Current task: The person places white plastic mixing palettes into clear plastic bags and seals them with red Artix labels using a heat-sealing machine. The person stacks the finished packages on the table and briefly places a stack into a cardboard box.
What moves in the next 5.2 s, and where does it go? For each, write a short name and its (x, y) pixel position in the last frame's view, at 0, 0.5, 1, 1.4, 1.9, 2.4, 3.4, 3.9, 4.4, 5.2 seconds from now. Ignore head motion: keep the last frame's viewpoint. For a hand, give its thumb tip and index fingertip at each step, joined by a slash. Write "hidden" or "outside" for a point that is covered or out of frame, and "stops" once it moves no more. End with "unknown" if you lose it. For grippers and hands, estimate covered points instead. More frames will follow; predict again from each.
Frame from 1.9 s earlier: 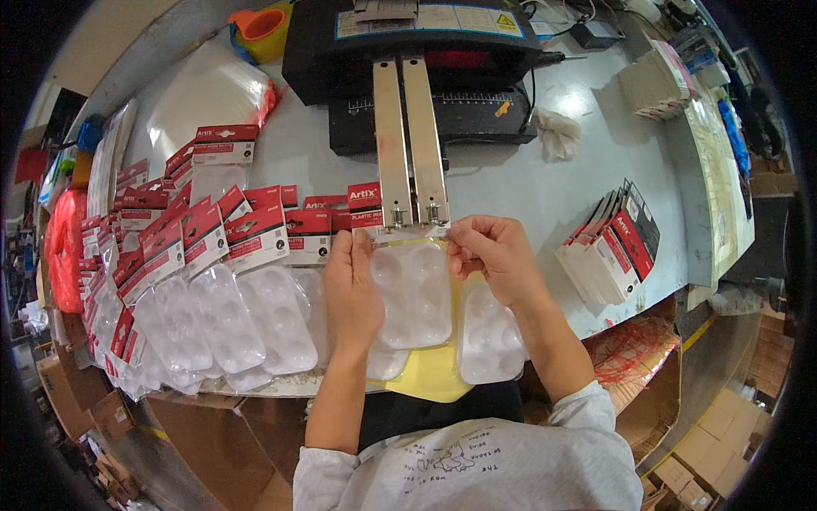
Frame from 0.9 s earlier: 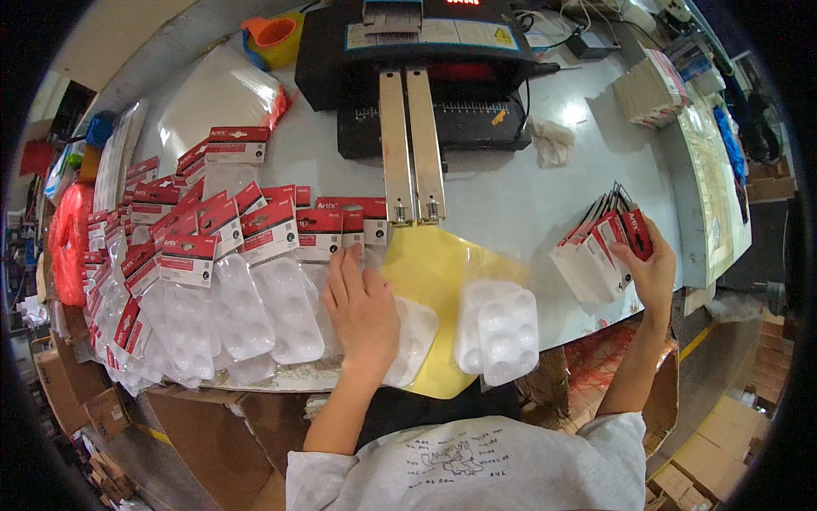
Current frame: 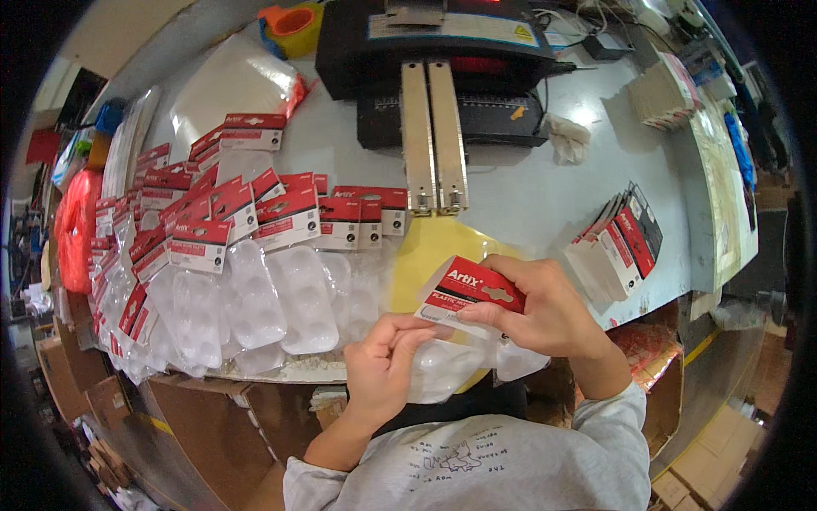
white palette in clear bag: (444, 367) (445, 354) (434, 336) (436, 298) (431, 352) (232, 305) (232, 305) (232, 305) (232, 305) hidden
white palette in clear bag: (521, 360) (521, 360) (521, 360) (521, 360) (521, 360) (511, 315) (460, 361) (443, 361) (433, 287) (265, 296)
white palette in clear bag: hidden hidden hidden hidden hidden hidden hidden (510, 340) (510, 340) (505, 298)
red Artix header label: (472, 295) (466, 291) (436, 272) (421, 226) (442, 267) (220, 226) (220, 226) (220, 226) (220, 226) hidden
red Artix header label: hidden hidden hidden hidden hidden (642, 228) (481, 293) (439, 278) (418, 200) (261, 208)
left hand: (421, 328)/(426, 325) (411, 311)/(414, 311) (383, 294)/(391, 296) (379, 238)/(386, 256) (377, 279)/(378, 282) (468, 289)/(452, 281) (429, 317)/(432, 326) (388, 298)/(406, 308) (378, 224)/(386, 240) (473, 262)/(457, 254)
right hand: (468, 321)/(479, 284) (475, 303)/(486, 276) (492, 301)/(488, 302) (476, 230)/(475, 242) (555, 239)/(580, 198) (619, 248)/(647, 207) (489, 314)/(500, 286) (494, 307)/(492, 311) (471, 226)/(467, 232) (610, 253)/(642, 213)

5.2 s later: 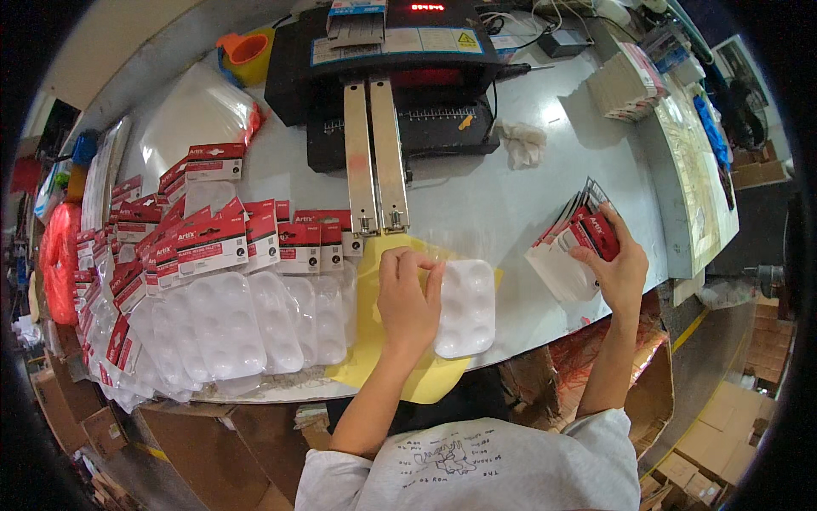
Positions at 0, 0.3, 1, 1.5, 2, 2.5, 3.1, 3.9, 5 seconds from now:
white palette in clear bag: (465, 308) (430, 361) (393, 364) (394, 366) (385, 297) (266, 364) (180, 342) stops
white palette in clear bag: hidden (454, 310) (454, 310) (454, 310) (454, 310) (454, 310) (452, 303) (396, 365) (388, 298)
red Artix header label: (595, 235) (520, 286) (401, 298) (390, 294) (370, 217) (221, 292) (174, 268) stops
red Artix header label: hidden hidden hidden hidden hidden (593, 230) (597, 238) (403, 296) (371, 218)
left hand: (432, 275)/(416, 268) (404, 325)/(403, 314) (360, 320)/(367, 321) (347, 324)/(357, 325) (331, 244)/(344, 256) (208, 328)/(215, 315) (418, 280)/(408, 277) (369, 324)/(377, 329) (336, 241)/(345, 263)
right hand: (574, 253)/(605, 209) (499, 306)/(512, 255) (444, 315)/(450, 291) (448, 323)/(447, 325) (426, 233)/(423, 245) (560, 250)/(602, 193) (568, 257)/(597, 215) (441, 310)/(450, 293) (424, 233)/(421, 245)

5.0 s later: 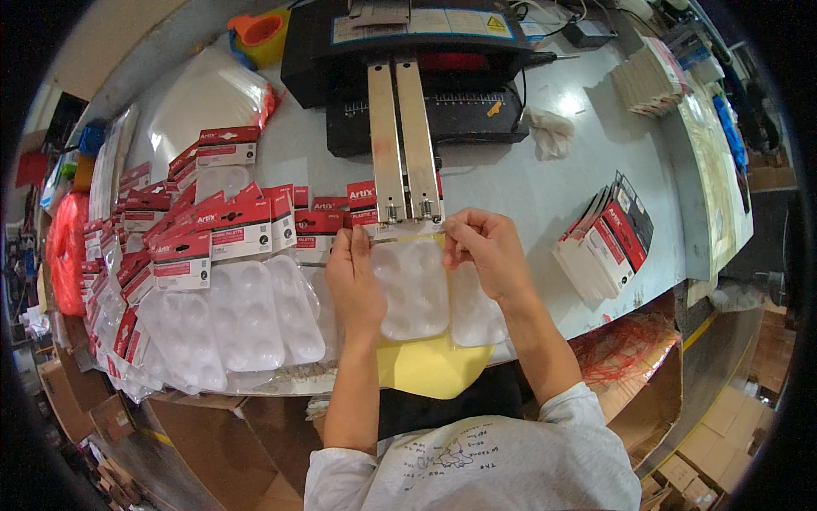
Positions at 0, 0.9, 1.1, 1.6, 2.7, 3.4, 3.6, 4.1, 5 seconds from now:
white palette in clear bag: (411, 290) (177, 337) (177, 337) (177, 337) (177, 337) hidden hidden hidden hidden
white palette in clear bag: (476, 310) (476, 310) (483, 302) (442, 361) (410, 309) (224, 346) (190, 337) stops
white palette in clear bag: hidden hidden hidden hidden (483, 306) (483, 306) (483, 306) (465, 344) (431, 350)
red Artix header label: (393, 206) (155, 245) (155, 245) (155, 245) (155, 245) hidden hidden hidden hidden
red Artix header label: hidden (615, 222) (619, 235) (463, 292) (398, 240) (158, 278) (168, 265) stops
red Artix header label: hidden hidden hidden hidden hidden (620, 226) (619, 226) (585, 275) (446, 282)
left hand: (357, 229)/(366, 253) (306, 279)/(276, 268) (450, 255)/(433, 243) (419, 322)/(419, 320) (357, 255)/(361, 271) (166, 328)/(172, 312) (253, 292)/(223, 282) (443, 297)/(438, 292) (397, 306)/(400, 304)
right hand: (450, 223)/(446, 235) (590, 262)/(630, 199) (596, 259)/(632, 215) (452, 311)/(464, 280) (451, 249)/(447, 264) (596, 260)/(639, 195) (596, 262)/(635, 201) (555, 295)/(577, 242) (474, 293)/(484, 272)

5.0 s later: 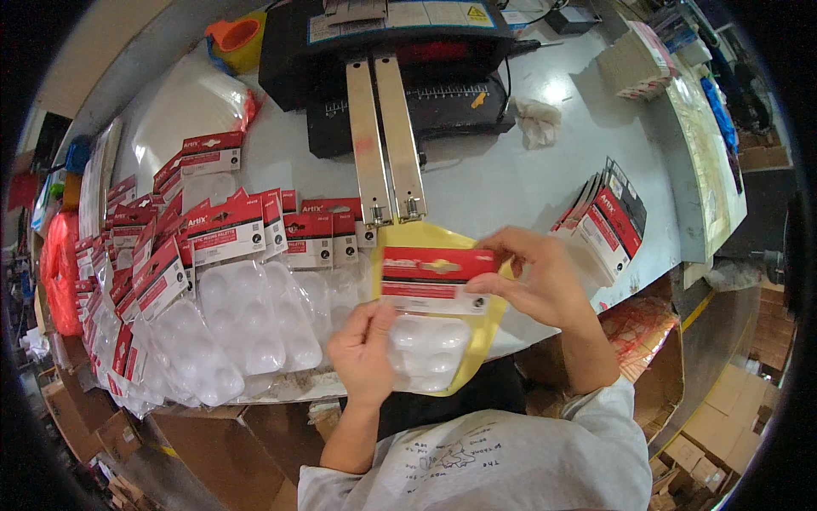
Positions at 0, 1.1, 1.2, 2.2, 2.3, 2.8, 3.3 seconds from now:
white palette in clear bag: (425, 353) (404, 302) (399, 291) (199, 330) (204, 321) (213, 316) (287, 389)
red Artix header label: (438, 280) (383, 218) (377, 206) (159, 242) (167, 233) (181, 220) (266, 254)
stack of labeled palette packages: hidden (292, 299) (292, 299) (283, 281) (280, 271) (279, 250) (354, 318)
left hand: (390, 307)/(392, 305) (345, 241)/(356, 261) (343, 235)/(353, 255) (206, 311)/(158, 282) (220, 307)/(172, 274) (238, 298)/(180, 269) (325, 352)/(251, 323)
right hand: (467, 290)/(476, 267) (439, 229)/(437, 237) (436, 224)/(434, 232) (336, 243)/(364, 237) (299, 242)/(342, 226) (278, 267)/(331, 209) (360, 341)/(412, 275)

